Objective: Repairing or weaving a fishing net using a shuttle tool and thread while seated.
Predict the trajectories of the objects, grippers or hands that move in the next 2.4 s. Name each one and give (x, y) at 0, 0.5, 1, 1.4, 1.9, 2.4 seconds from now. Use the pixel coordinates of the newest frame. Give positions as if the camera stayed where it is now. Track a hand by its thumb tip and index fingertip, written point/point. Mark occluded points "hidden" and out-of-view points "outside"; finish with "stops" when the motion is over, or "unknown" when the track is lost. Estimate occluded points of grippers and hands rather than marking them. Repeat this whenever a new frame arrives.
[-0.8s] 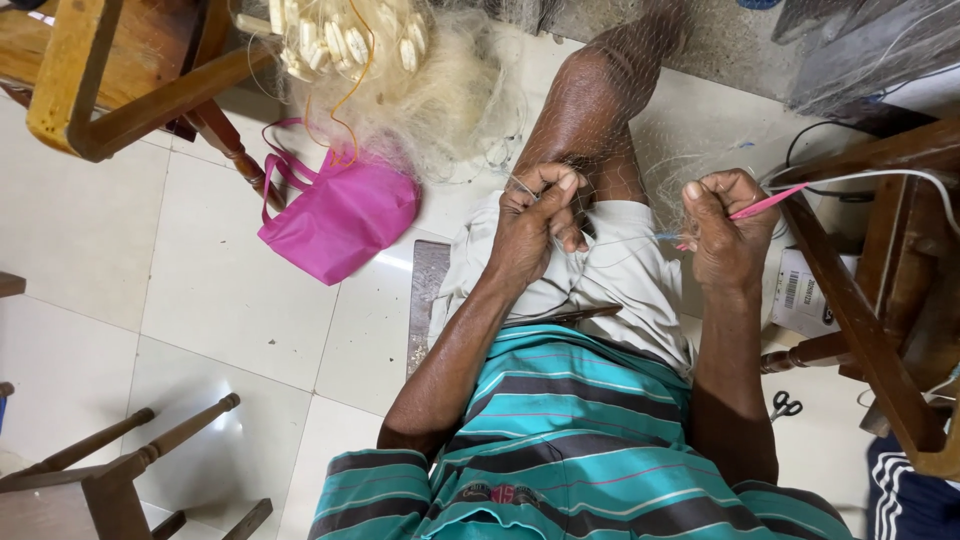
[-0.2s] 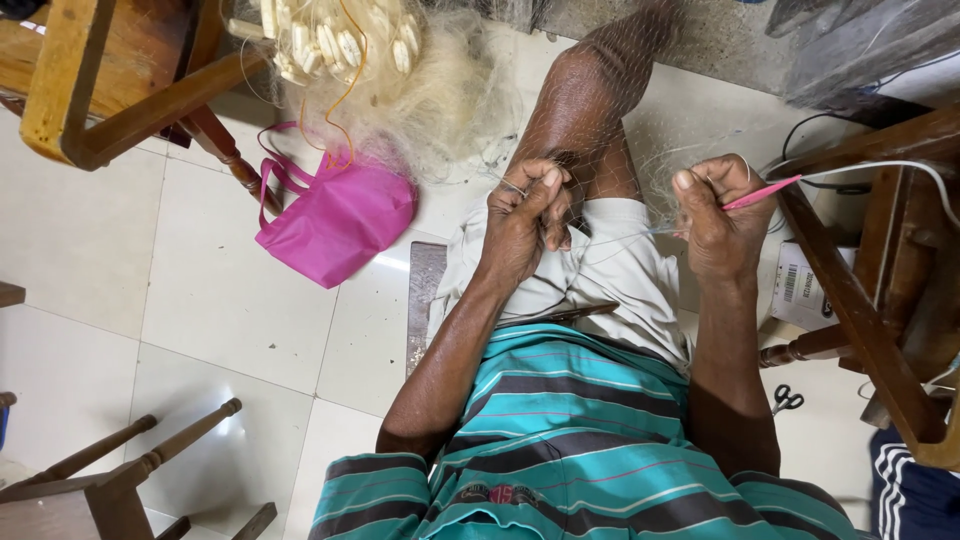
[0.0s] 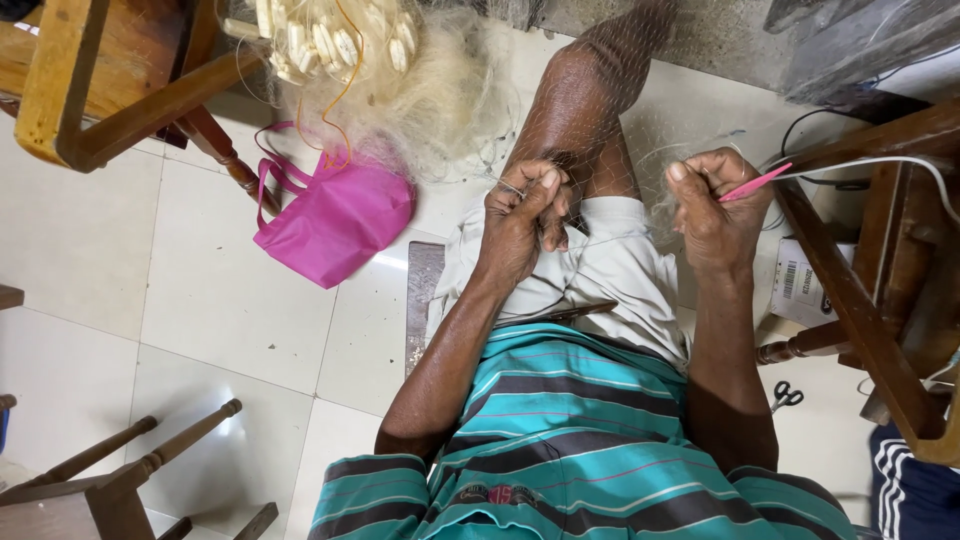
pink netting shuttle: (738, 192) (727, 176) (733, 200) (808, 196) (724, 188) (755, 186)
translucent fishing net: (600, 144) (596, 142) (589, 152) (596, 147) (592, 141) (608, 114)
left hand: (551, 176)/(560, 177) (548, 180)/(555, 182) (514, 212)/(519, 214) (475, 222)/(478, 228) (434, 215)/(439, 219) (440, 208)/(444, 211)
right hand: (673, 165)/(679, 178) (658, 151)/(664, 163) (665, 199)/(674, 183) (748, 171)/(757, 172) (735, 157)/(700, 148) (761, 158)/(747, 140)

